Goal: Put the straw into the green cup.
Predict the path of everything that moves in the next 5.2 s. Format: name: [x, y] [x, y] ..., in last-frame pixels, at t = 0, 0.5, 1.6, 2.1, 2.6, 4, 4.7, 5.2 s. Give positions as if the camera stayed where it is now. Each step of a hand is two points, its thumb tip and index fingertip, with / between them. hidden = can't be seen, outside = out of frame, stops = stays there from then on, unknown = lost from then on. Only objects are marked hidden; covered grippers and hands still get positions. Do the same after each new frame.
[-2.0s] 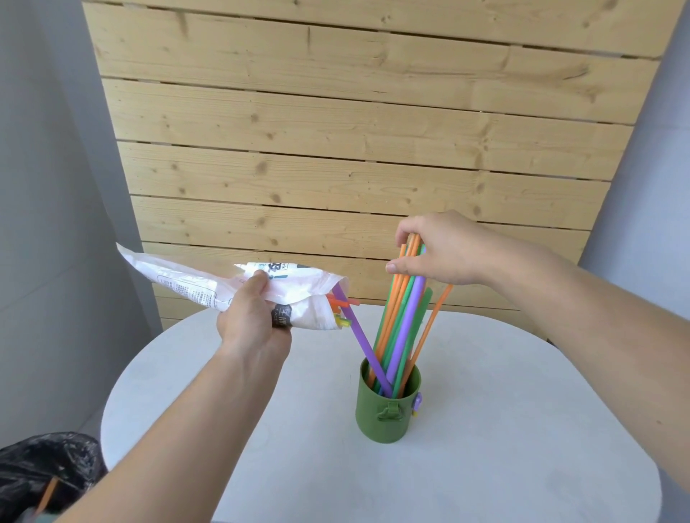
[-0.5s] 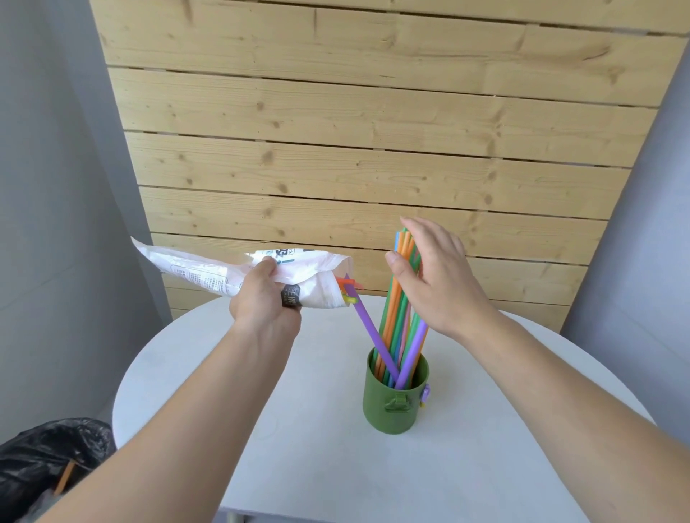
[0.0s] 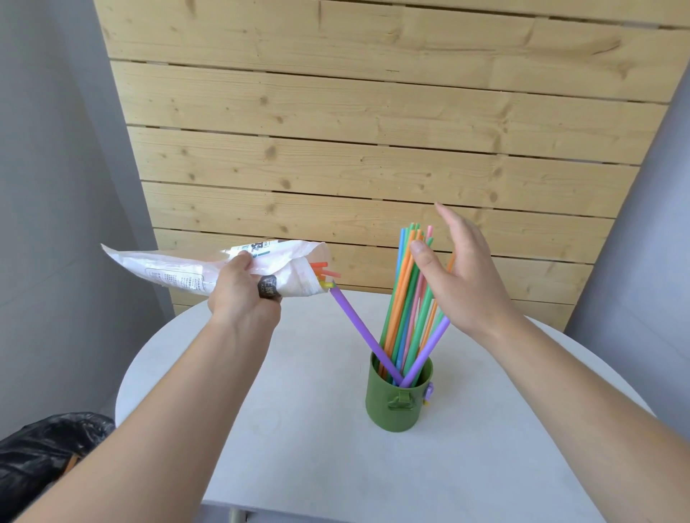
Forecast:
white and clear plastic straw bag: [229, 270] [197, 274] [258, 222] [251, 246] [265, 275] [236, 274] [239, 277] [234, 280]
bunch of pink, orange and green straws: hidden hidden [368, 321] [368, 315] [360, 291] [361, 266] [389, 258] [405, 251]
left hand: [257, 253]/[254, 256] [231, 255]/[227, 259] [293, 218]/[277, 213] [282, 236]/[268, 233] [295, 256]/[298, 259] [266, 253]/[269, 249] [263, 260]/[272, 261] [263, 260]/[269, 258]
right hand: [416, 242]/[437, 206] [453, 235]/[474, 203] [380, 292]/[357, 322] [372, 313]/[359, 324] [379, 264]/[400, 300] [399, 241]/[398, 271] [436, 226]/[429, 248] [448, 214]/[450, 242]

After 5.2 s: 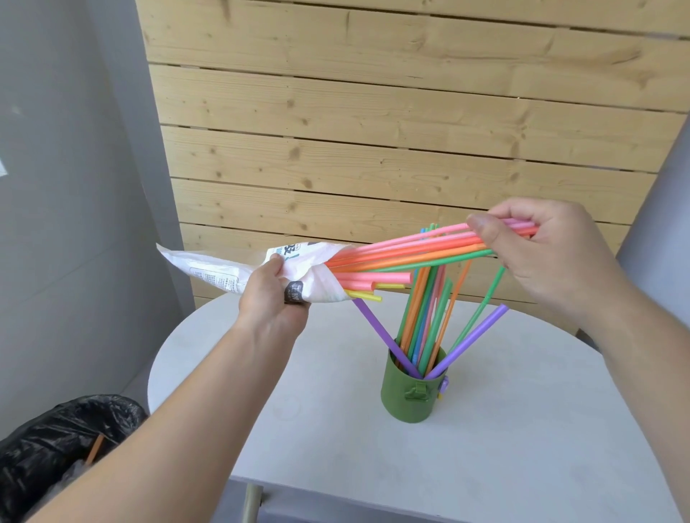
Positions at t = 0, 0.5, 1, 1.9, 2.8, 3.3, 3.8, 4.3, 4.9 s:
white and clear plastic straw bag: [261, 273] [251, 273] [256, 272] [278, 280] [278, 281] [274, 279] [273, 279] [246, 251] [286, 201]
bunch of pink, orange and green straws: [429, 249] [487, 247] [535, 280] [545, 304] [456, 305] [443, 304] [462, 285] stops
bunch of pink, yellow and green straws: [367, 284] [357, 284] [358, 289] [373, 307] [374, 308] [369, 304] [368, 304] [352, 277] [387, 341]
left hand: [289, 255]/[294, 253] [280, 256]/[285, 256] [286, 256]/[291, 257] [306, 262]/[310, 264] [306, 263]/[309, 265] [300, 261]/[307, 264] [299, 260]/[306, 261] [272, 231]/[286, 230] [327, 214]/[311, 203]
right hand: [471, 215]/[473, 242] [562, 197]/[555, 220] [609, 223]/[596, 244] [562, 232]/[575, 260] [435, 246]/[463, 247] [419, 243]/[439, 232] [426, 231]/[438, 237] [434, 266]/[413, 302] [402, 318]/[374, 333]

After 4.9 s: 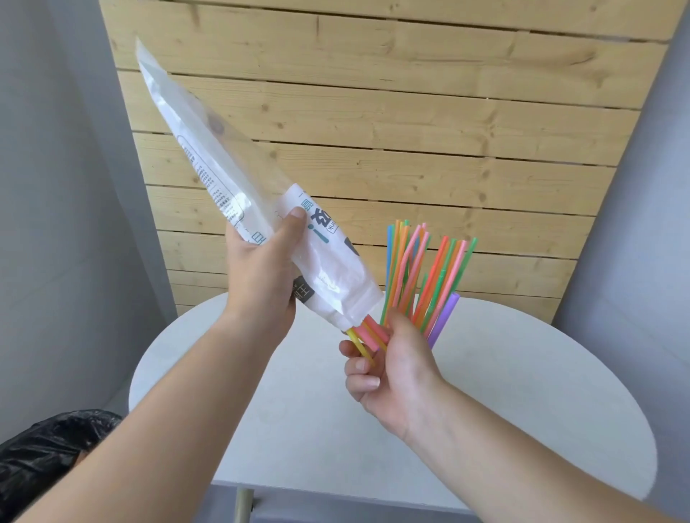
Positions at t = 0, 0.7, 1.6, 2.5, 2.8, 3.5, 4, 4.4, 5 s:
white and clear plastic straw bag: [261, 205] [267, 203] [243, 245] [224, 259] [227, 260] [235, 264] stops
bunch of pink, yellow and green straws: [367, 338] [372, 342] [361, 303] [411, 263] [447, 260] [505, 266] [448, 287] [416, 292] [416, 295]
left hand: [302, 217]/[287, 206] [313, 217]/[301, 199] [275, 231]/[285, 228] [254, 241]/[263, 241] [255, 243]/[266, 242] [266, 246]/[274, 247] stops
right hand: [380, 315]/[353, 331] [355, 310]/[349, 320] [370, 291]/[361, 296] [479, 237]/[469, 251] [511, 230]/[502, 247] [557, 213]/[558, 229] [457, 230]/[472, 243] [411, 243]/[433, 240] [414, 257]/[432, 247]

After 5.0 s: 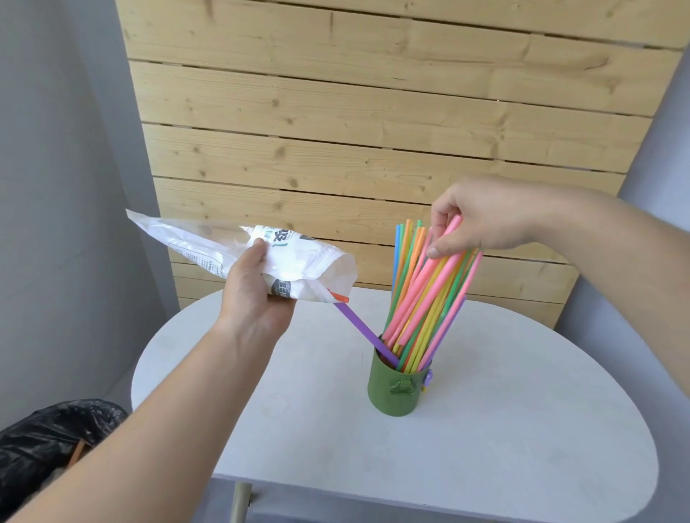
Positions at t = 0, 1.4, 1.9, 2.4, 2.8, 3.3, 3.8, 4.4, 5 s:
white and clear plastic straw bag: [247, 258] [251, 258] [253, 258] [253, 258] [245, 243] [283, 190] [282, 185] [246, 226] [233, 250]
yellow and red straw pair: hidden hidden hidden hidden hidden hidden [377, 344] [371, 304] [398, 254]
left hand: [275, 241]/[285, 241] [278, 242]/[287, 241] [279, 241]/[290, 240] [279, 240]/[289, 238] [268, 223]/[279, 221] [323, 208]/[323, 201] [324, 207]/[321, 197] [281, 219]/[281, 215] [260, 230]/[273, 230]
right hand: [423, 258]/[441, 248] [384, 245]/[405, 241] [375, 251]/[378, 222] [420, 188]/[422, 208] [421, 220]/[399, 272] [392, 294]/[343, 307] [380, 309]/[359, 320] [373, 286]/[368, 302] [450, 237]/[447, 251]

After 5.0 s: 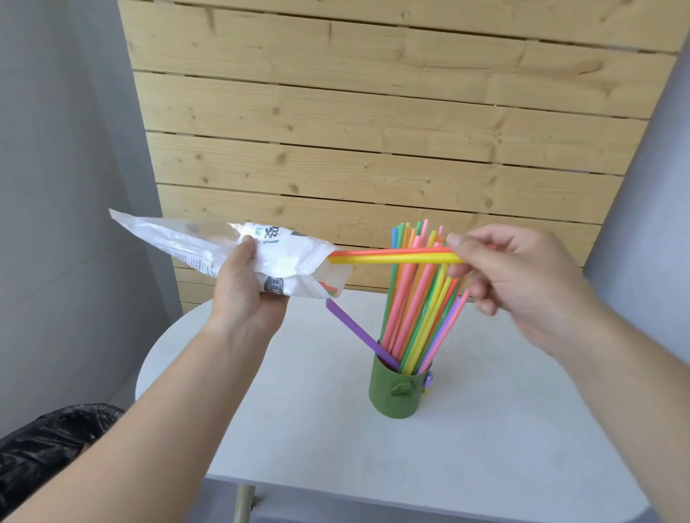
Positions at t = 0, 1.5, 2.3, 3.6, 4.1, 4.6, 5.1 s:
white and clear plastic straw bag: [235, 254] [244, 251] [242, 252] [247, 252] [249, 252] [248, 252] [245, 245]
yellow and red straw pair: [397, 257] [467, 276] [426, 289] [433, 294] [435, 297] [431, 296] [435, 288]
left hand: [261, 235]/[274, 235] [275, 234]/[281, 233] [273, 235]/[281, 233] [276, 235]/[284, 233] [279, 236]/[286, 234] [276, 233]/[286, 231] [271, 225]/[283, 221]
right hand: [447, 240]/[445, 253] [476, 231]/[496, 239] [402, 277]/[418, 259] [425, 253]/[431, 255] [442, 256]/[433, 260] [415, 264]/[429, 261] [435, 199]/[439, 219]

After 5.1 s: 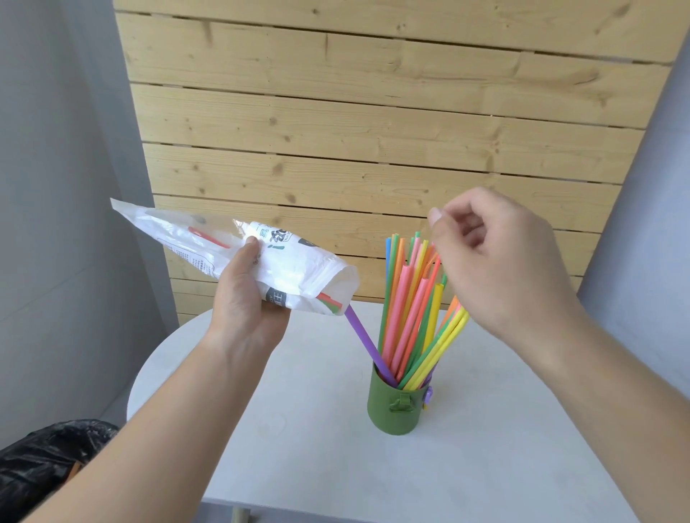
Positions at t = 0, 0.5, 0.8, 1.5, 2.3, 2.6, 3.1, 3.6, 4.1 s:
white and clear plastic straw bag: [239, 259] [250, 207] [301, 191] [293, 188] [242, 266] [241, 264] [230, 264] [215, 266] [229, 270]
bunch of thin green and pink straws: [330, 303] hidden hidden hidden [365, 303] [364, 304] [378, 283] [445, 259] [484, 280]
left hand: [266, 238]/[278, 234] [289, 210]/[294, 207] [340, 215]/[328, 202] [326, 198]/[339, 208] [267, 247]/[282, 244] [265, 245]/[283, 240] [254, 246]/[268, 245] [243, 250]/[255, 249] [258, 252]/[269, 253]
right hand: [432, 213]/[437, 233] [394, 284]/[339, 308] [375, 313]/[325, 311] [371, 333]/[365, 331] [378, 293]/[376, 295] [380, 290]/[375, 298] [400, 272]/[396, 280] [509, 218]/[515, 234] [527, 221]/[542, 237]

